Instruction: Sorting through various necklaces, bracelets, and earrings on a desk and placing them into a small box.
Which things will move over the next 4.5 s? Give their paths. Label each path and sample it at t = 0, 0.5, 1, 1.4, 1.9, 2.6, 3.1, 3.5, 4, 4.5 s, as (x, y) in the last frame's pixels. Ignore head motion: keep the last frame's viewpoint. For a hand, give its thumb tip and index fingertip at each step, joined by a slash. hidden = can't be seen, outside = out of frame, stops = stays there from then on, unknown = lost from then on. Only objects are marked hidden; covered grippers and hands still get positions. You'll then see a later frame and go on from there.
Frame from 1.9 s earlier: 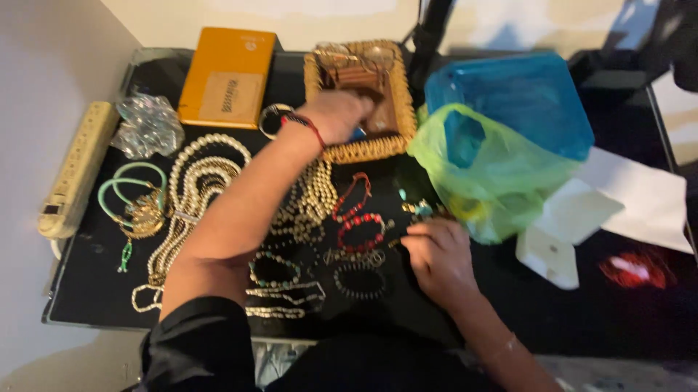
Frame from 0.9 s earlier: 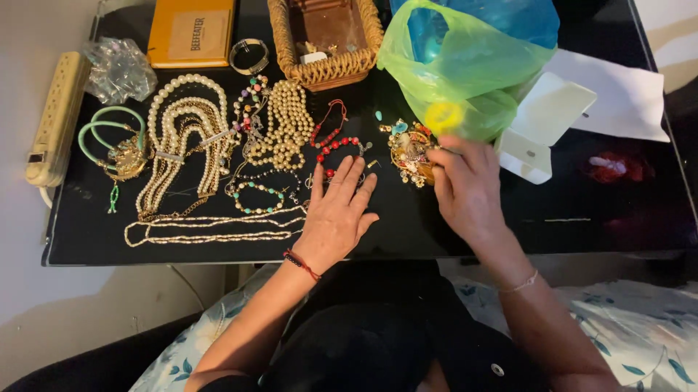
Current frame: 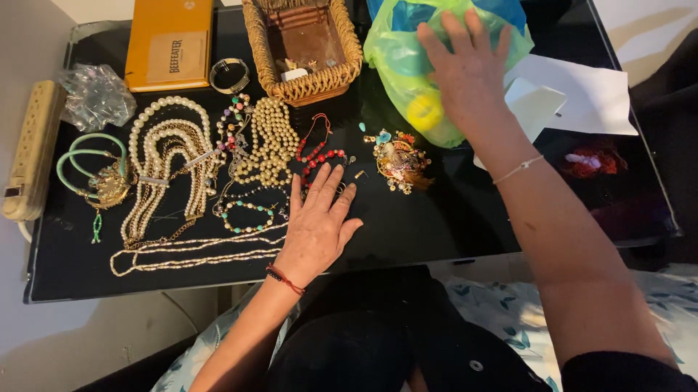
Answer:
green plastic bag: (438, 68) (439, 47) (450, 44) stops
small white hinged box: (526, 118) (526, 118) (526, 118) (526, 118) (526, 118) (523, 129) (503, 123) (503, 122) (506, 124) (498, 123)
feather earring: (414, 180) (414, 180) (414, 180) hidden hidden (445, 154) (484, 159) stops
left hand: (359, 223)/(351, 187) (356, 218)/(348, 189) (369, 189)/(373, 182) (384, 148)/(384, 145) (404, 135)/(407, 133) (425, 138)/(432, 132) (407, 185)/(409, 180) (395, 184)/(402, 184) (395, 188)/(404, 182) (409, 180)/(407, 179)
right hand: (436, 78)/(425, 34) (446, 39)/(432, 4) (430, 99)/(423, 78) (420, 172)/(421, 166) (421, 179)/(408, 163) (498, 177)/(508, 165) (485, 179)/(489, 168) (489, 179)/(497, 156) (504, 173)/(515, 152) (422, 191)/(423, 179)

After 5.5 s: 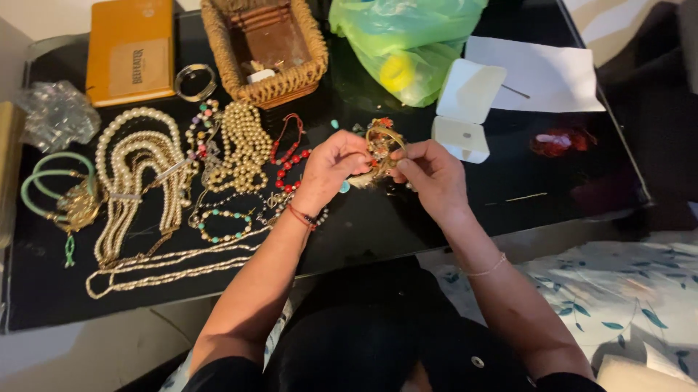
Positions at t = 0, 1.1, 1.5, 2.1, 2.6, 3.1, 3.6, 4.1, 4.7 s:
small white hinged box: (465, 112) (465, 112) (465, 114) (432, 92) stops
gold open bangle: (386, 144) (465, 137) (426, 116) stops
feather earring: (434, 151) (434, 151) (434, 151) (434, 151) (434, 151) (434, 151) (361, 149) (345, 136) (363, 128)
left hand: (362, 157)/(364, 150) (371, 161)/(375, 157) (372, 160)/(375, 156) (361, 159)/(363, 156) (336, 151)/(334, 148) (336, 165)/(335, 160) (349, 145)/(345, 147) (344, 139)/(342, 121) (370, 146)/(362, 119)
right hand: (403, 162)/(403, 157) (465, 162)/(467, 155) (465, 169)/(466, 161) (435, 139)/(434, 134) (457, 150)/(463, 134) (413, 187)/(412, 168) (416, 179)/(415, 165) (420, 182)/(416, 169) (388, 161)/(389, 156)

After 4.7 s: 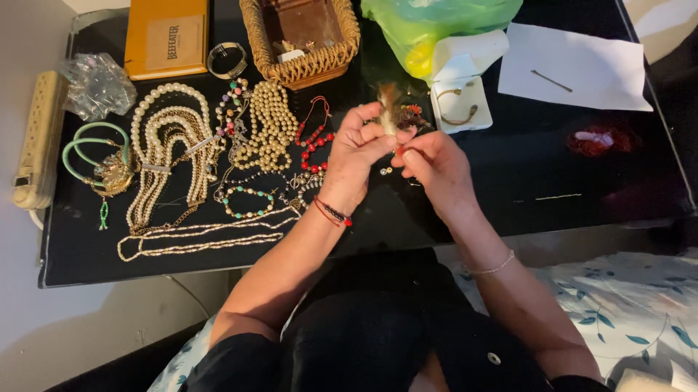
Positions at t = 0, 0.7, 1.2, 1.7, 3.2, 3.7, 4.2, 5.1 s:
feather earring: (388, 111) (357, 115) (361, 118) (362, 127) (452, 114) (446, 113) (446, 111) (447, 107)
left hand: (391, 136)/(384, 108) (374, 154)/(373, 128) (380, 159)/(380, 137) (385, 155)/(389, 147) (346, 138)/(348, 134) (364, 125)/(367, 122) (373, 134)/(379, 127) (390, 144)/(397, 143)
right hand: (408, 153)/(410, 148) (408, 158)/(413, 147) (395, 175)/(403, 159) (413, 176)/(422, 166) (473, 103)/(483, 94) (452, 120)/(459, 118) (436, 134)/(427, 123) (461, 158)/(449, 149)

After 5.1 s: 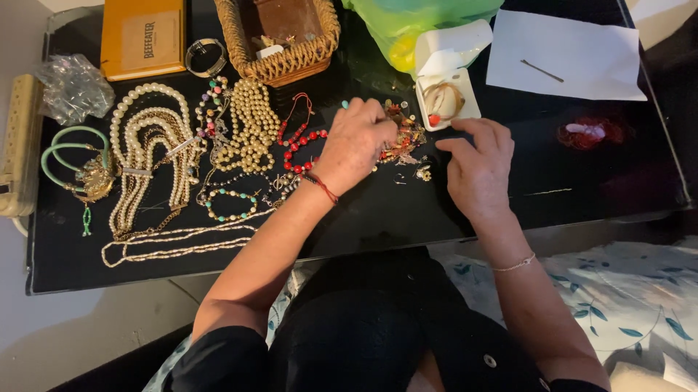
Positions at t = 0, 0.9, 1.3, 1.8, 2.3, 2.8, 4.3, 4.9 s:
orange-red beaded cord bracelet: (399, 118) (399, 118) (412, 120) (400, 89) (394, 89) (364, 88) (380, 129) (387, 125)
left hand: (382, 142)/(389, 142) (379, 140)/(383, 141) (406, 122)/(403, 117) (394, 73)/(397, 73) (384, 59)/(391, 60) (335, 52)/(342, 48) (371, 132)/(365, 128) (371, 130)/(372, 117)
right hand: (456, 156)/(443, 146) (451, 160)/(435, 148) (429, 159)/(431, 151) (441, 144)/(439, 133) (393, 138)/(408, 123) (406, 113)/(408, 109) (399, 110)/(387, 97) (402, 122)/(392, 95)

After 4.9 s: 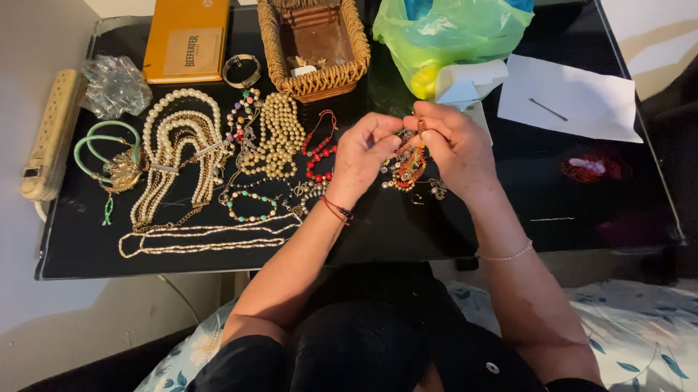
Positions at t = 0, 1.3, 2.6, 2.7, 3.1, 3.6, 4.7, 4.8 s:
orange-red beaded cord bracelet: (418, 131) (441, 108) (438, 124) (437, 125) (424, 131) (419, 135) (410, 131) (407, 139)
left hand: (396, 139)/(398, 127) (430, 109)/(423, 107) (428, 125)/(433, 118) (426, 130)/(432, 123) (416, 107)/(416, 115) (384, 96)/(381, 99) (400, 97)/(406, 101) (404, 110)/(410, 111)
right hand: (428, 132)/(420, 107) (450, 98)/(448, 77) (453, 109)/(444, 100) (454, 110)/(445, 101) (452, 117)/(446, 108) (463, 127)/(458, 116) (447, 138)/(454, 128) (451, 135)/(455, 127)

